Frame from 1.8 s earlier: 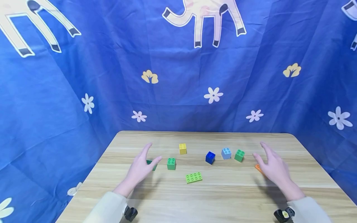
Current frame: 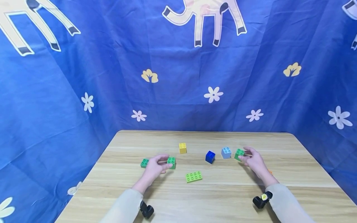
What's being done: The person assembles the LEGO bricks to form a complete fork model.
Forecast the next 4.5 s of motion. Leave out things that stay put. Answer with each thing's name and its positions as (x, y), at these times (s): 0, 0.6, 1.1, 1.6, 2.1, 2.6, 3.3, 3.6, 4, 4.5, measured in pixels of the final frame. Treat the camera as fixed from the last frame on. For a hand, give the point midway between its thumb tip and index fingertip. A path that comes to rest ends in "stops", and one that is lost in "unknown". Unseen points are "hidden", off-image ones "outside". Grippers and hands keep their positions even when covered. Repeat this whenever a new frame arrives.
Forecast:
green square LEGO brick: (172, 163) (172, 163) (172, 163) (173, 164) (177, 166) (182, 170) (193, 176) (199, 180) (204, 186) (208, 191)
green square LEGO brick: (239, 155) (239, 155) (240, 156) (239, 159) (236, 162) (233, 164) (228, 165) (226, 167) (223, 171) (220, 176)
left hand: (161, 160) (161, 161) (161, 161) (162, 162) (166, 164) (171, 168) (183, 174) (189, 179) (195, 185) (198, 190)
right hand: (233, 153) (232, 153) (232, 155) (232, 157) (228, 160) (225, 162) (221, 164) (219, 166) (216, 170) (212, 175)

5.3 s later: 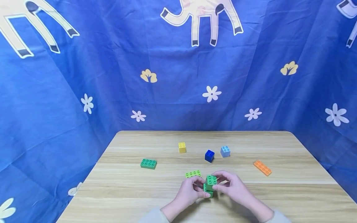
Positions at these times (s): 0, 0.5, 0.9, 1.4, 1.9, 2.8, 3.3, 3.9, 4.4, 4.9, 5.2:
green square LEGO brick: (208, 191) (209, 193) (208, 193) (208, 193) (209, 193) (201, 193) (190, 192) (174, 188) (161, 185) (150, 183) (144, 181)
green square LEGO brick: (211, 182) (210, 184) (208, 184) (208, 184) (209, 183) (200, 183) (189, 182) (172, 179) (158, 176) (148, 175) (141, 174)
left hand: (199, 191) (199, 192) (199, 191) (199, 191) (198, 189) (191, 189) (179, 187) (162, 184) (149, 182) (138, 180) (131, 179)
right hand: (202, 182) (200, 184) (199, 185) (200, 186) (200, 184) (203, 181) (212, 180) (222, 178) (232, 175) (243, 173) (248, 173)

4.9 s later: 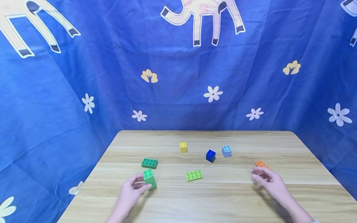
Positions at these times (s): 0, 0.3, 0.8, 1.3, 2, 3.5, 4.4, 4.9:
green square LEGO brick: (151, 183) (145, 181) (134, 180) (126, 180) (123, 180) stops
green square LEGO brick: (149, 176) (142, 174) (131, 174) (122, 174) (119, 174) stops
left hand: (139, 181) (132, 179) (121, 179) (112, 179) (108, 181) (137, 187) (161, 177) (170, 175)
right hand: (244, 173) (250, 174) (258, 173) (264, 172) (264, 170) (261, 170) stops

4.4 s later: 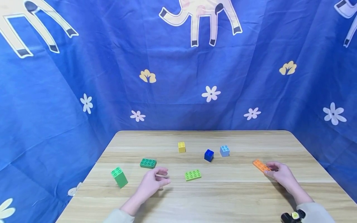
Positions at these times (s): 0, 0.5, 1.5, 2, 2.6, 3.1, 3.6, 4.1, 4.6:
orange flat LEGO plate: (262, 167) (262, 167) (262, 166) (262, 167) (261, 166) (254, 167) (244, 168) (234, 169) (225, 173)
left hand: (160, 176) (169, 175) (178, 175) (180, 177) (180, 177) (179, 175) (177, 174) (176, 173) (180, 176)
right hand: (258, 169) (256, 169) (255, 169) (255, 170) (255, 169) (247, 170) (236, 171) (226, 172) (218, 176)

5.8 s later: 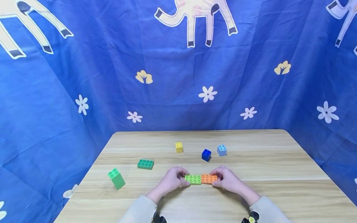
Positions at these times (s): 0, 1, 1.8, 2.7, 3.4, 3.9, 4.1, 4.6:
right hand: (202, 180) (201, 180) (208, 169) (218, 151) (215, 148) stops

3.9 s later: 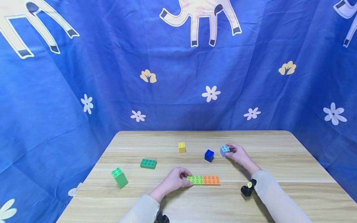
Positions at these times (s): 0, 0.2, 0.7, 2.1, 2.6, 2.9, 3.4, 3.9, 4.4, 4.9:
light blue square LEGO brick: (225, 151) (225, 151) (225, 152) (222, 160) (222, 164) (222, 168) (219, 173) (219, 175) stops
right hand: (217, 150) (217, 150) (217, 151) (214, 159) (214, 164) (213, 168) (211, 174) (210, 176) stops

